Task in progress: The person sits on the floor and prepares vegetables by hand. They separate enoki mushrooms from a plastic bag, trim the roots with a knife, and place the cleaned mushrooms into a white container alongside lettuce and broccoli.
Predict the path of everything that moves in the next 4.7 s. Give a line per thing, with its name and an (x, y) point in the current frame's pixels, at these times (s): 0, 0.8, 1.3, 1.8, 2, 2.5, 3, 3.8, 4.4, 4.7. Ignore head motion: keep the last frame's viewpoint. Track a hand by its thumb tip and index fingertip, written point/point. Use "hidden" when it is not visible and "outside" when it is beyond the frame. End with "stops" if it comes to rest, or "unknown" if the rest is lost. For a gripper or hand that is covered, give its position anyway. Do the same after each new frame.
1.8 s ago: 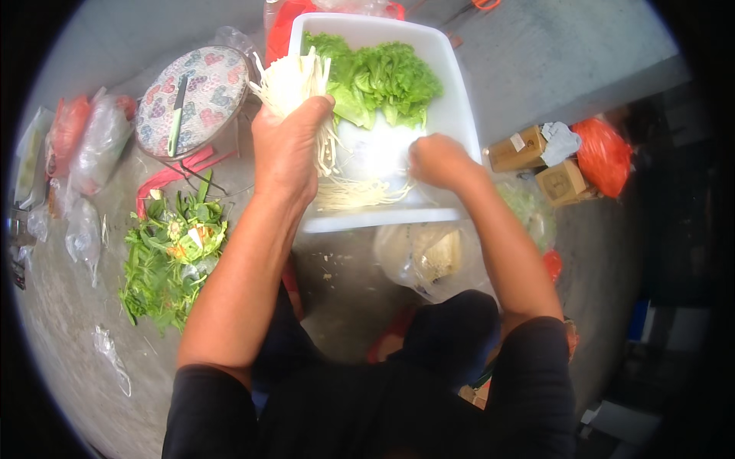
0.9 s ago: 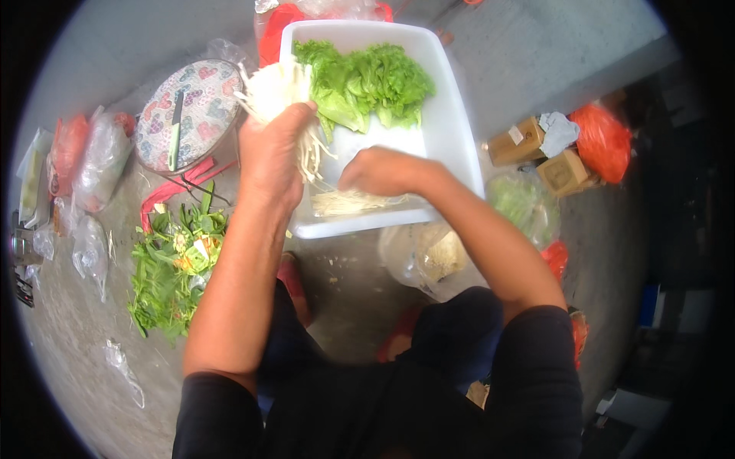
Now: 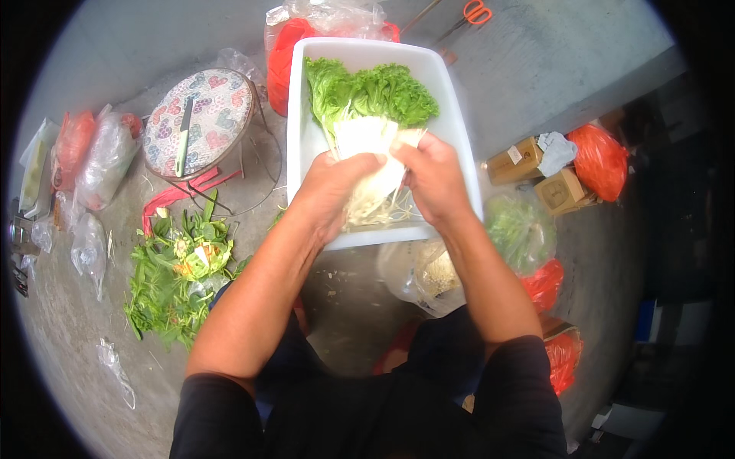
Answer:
loose bunch of enoki mushrooms: (369, 161) (368, 164) (365, 164) (328, 141) (351, 148) (370, 163) (373, 169) stops
left hand: (382, 160)/(385, 150) (374, 161)/(377, 152) (372, 161)/(373, 156) (349, 140)/(346, 132) (373, 158)/(371, 147) (393, 170)/(392, 159) (389, 166)/(392, 160) (378, 164)/(379, 151) (386, 168)/(384, 153) (387, 172)/(382, 158)
right hand: (392, 140)/(389, 144) (396, 145)/(390, 144) (395, 149)/(391, 145) (400, 199)/(392, 178) (388, 155)/(386, 151) (392, 152)/(391, 157) (394, 156)/(392, 155) (389, 158)/(390, 160) (397, 151)/(391, 157) (390, 157)/(388, 155)

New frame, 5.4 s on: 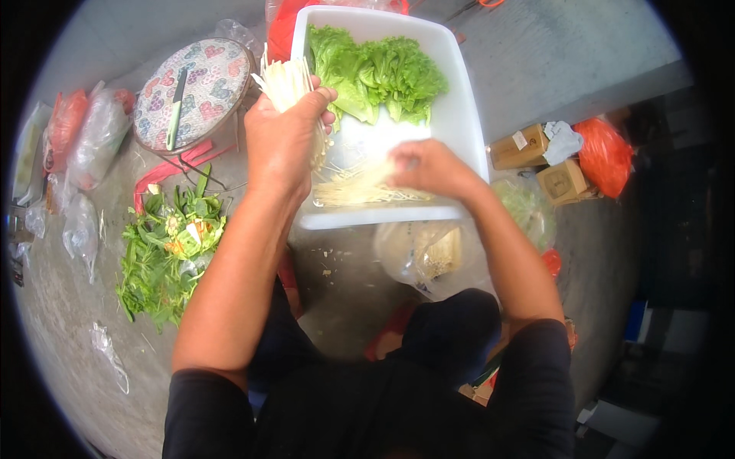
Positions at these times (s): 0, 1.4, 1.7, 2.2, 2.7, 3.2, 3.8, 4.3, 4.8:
loose bunch of enoki mushrooms: (294, 103) (371, 141) (372, 142) (376, 146) (308, 109) (325, 115) (370, 137) stops
left hand: (333, 94)/(322, 85) (381, 134)/(380, 128) (380, 135)/(380, 128) (388, 135)/(385, 135) (337, 95)/(337, 97) (358, 107)/(358, 108) (382, 119)/(398, 123) (374, 125)/(378, 127) (372, 131)/(378, 126)
right hand: (399, 175)/(396, 160) (392, 130)/(392, 135) (391, 128)/(386, 130) (393, 129)/(387, 130) (424, 163)/(421, 153) (420, 181)/(405, 174) (384, 147)/(379, 145) (384, 138)/(382, 137) (386, 139)/(382, 136)

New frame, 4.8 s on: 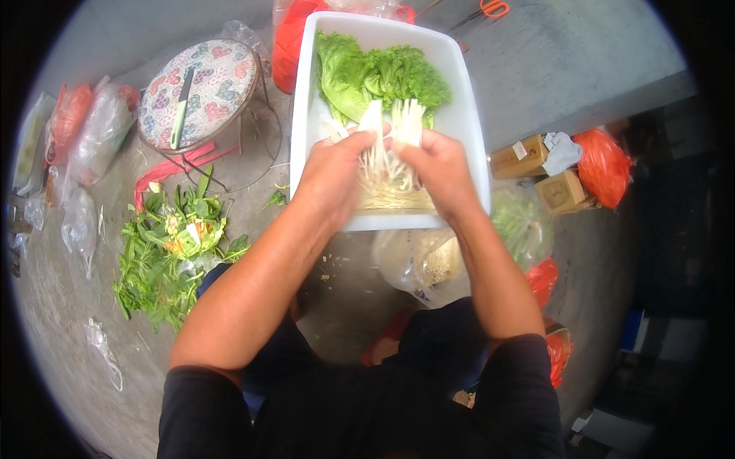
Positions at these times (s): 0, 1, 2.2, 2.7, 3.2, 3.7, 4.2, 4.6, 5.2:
loose bunch of enoki mushrooms: (381, 143) (348, 108) (387, 144) (383, 192) (383, 192) (383, 192) (383, 192) hidden hidden
left hand: (379, 138)/(385, 134) (355, 115)/(358, 113) (391, 133)/(403, 133) (335, 111)/(335, 93) (357, 142)/(371, 129) (335, 152)/(332, 148) (329, 121)/(324, 117) (446, 290)/(460, 285) (384, 274)/(387, 274)
right hand: (393, 147)/(388, 144) (385, 173)/(382, 176) (376, 168)/(396, 170) (417, 170)/(403, 158) (483, 174)/(482, 164) (494, 244)/(494, 241) (465, 264)/(466, 260) (442, 278)/(441, 276) (423, 251)/(419, 242)

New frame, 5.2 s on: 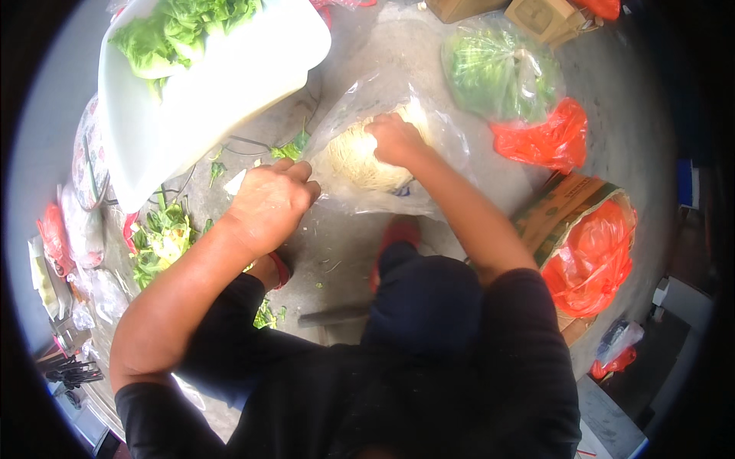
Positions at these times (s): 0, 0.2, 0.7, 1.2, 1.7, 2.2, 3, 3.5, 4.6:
compact bunch of enoki mushrooms: (402, 129) (397, 131) (391, 142) (390, 146) (395, 143) (390, 140) (413, 137) (412, 144) (347, 131)
clear plastic bag of enoki mushrooms: (388, 149) (386, 153) (386, 158) (387, 158) (389, 158) (389, 154) (412, 165) (391, 153) (391, 153)
left hand: (296, 201)/(298, 200) (296, 195)/(296, 197) (293, 196)/(291, 198) (295, 196)/(295, 196) (296, 193)/(302, 191) (303, 183)/(300, 184) (354, 159)/(350, 137) (378, 137)/(374, 141) (350, 134)/(364, 85)
right hand: (381, 144)/(374, 135) (382, 146)/(378, 117) (376, 145)/(391, 123) (384, 148)/(395, 126) (405, 137)/(417, 126) (400, 132)/(414, 114) (418, 136)/(432, 107) (416, 141)/(429, 101) (447, 86)/(407, 72)

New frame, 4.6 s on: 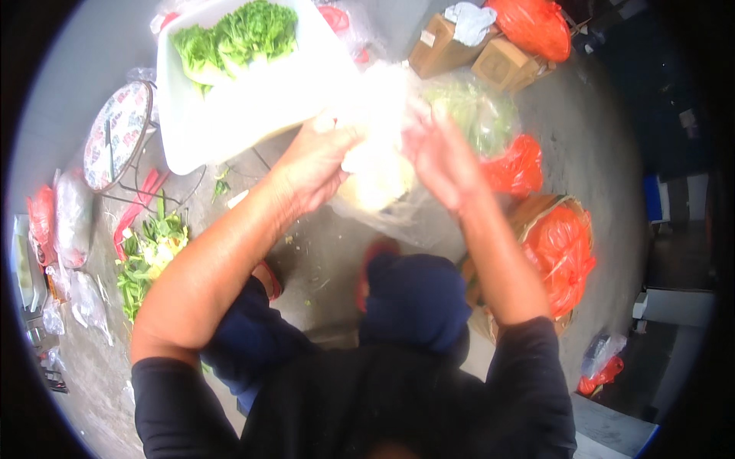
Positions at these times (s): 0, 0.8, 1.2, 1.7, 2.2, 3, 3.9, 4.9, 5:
compact bunch of enoki mushrooms: (377, 120) (405, 151) (378, 158) (299, 201) (306, 258) (301, 263) (296, 267) (303, 271) (304, 270)
knife with pale green handle: (109, 149) (109, 149) (104, 148) (111, 134) (299, 258) (289, 246) (279, 245) (276, 258) (273, 259)
left hand: (374, 127)/(377, 107) (337, 186)/(338, 150) (113, 153)/(105, 148) (121, 163)/(120, 146) (253, 288)/(255, 267) (249, 279)/(249, 259) (249, 281)/(245, 263) (251, 290)/(248, 273) (246, 287)/(245, 277)
right hand: (425, 106)/(402, 101) (406, 136)/(397, 119) (361, 156)/(364, 128) (276, 223)/(275, 188) (280, 271)/(278, 230) (278, 271)/(275, 239) (277, 285)/(266, 243) (290, 294)/(268, 253) (292, 292)/(270, 252)

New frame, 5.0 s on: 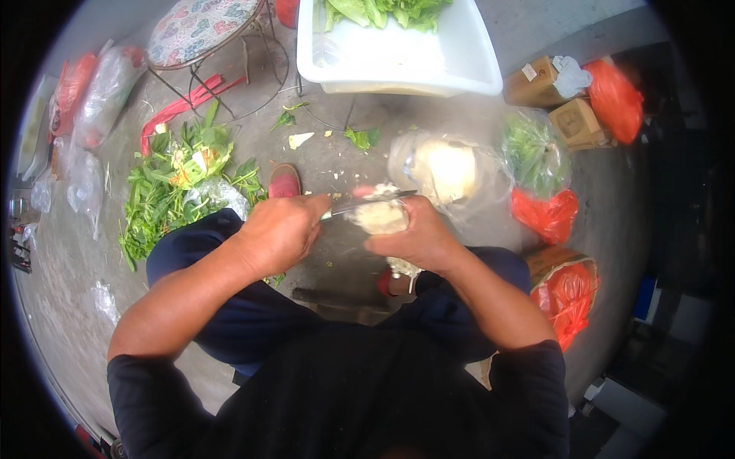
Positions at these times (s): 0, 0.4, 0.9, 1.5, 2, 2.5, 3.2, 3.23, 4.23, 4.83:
compact bunch of enoki mushrooms: (390, 229) (404, 225) (397, 223) (395, 228) (402, 227) (400, 227) (393, 226) (394, 224) (410, 228) (425, 214)
knife with pale green handle: (353, 207) (371, 207) (359, 199) (367, 202) (332, 200) (324, 182) (329, 184) (328, 180) (346, 139) (356, 151)
left hand: (314, 226)/(316, 214) (329, 232)/(338, 220) (323, 225)/(328, 205) (325, 225)/(330, 216) (314, 221)/(314, 215) (298, 209)/(298, 200) (297, 199)/(308, 176) (293, 197)/(304, 174) (346, 181)/(365, 156) (345, 191)/(366, 165)
right hand: (370, 246)/(358, 198) (378, 234)/(372, 194) (372, 224)/(371, 188) (369, 234)/(365, 192) (377, 232)/(373, 188) (375, 237)/(368, 192) (373, 233)/(381, 172) (375, 229)/(386, 171) (397, 235)/(363, 175) (409, 216)/(395, 154)

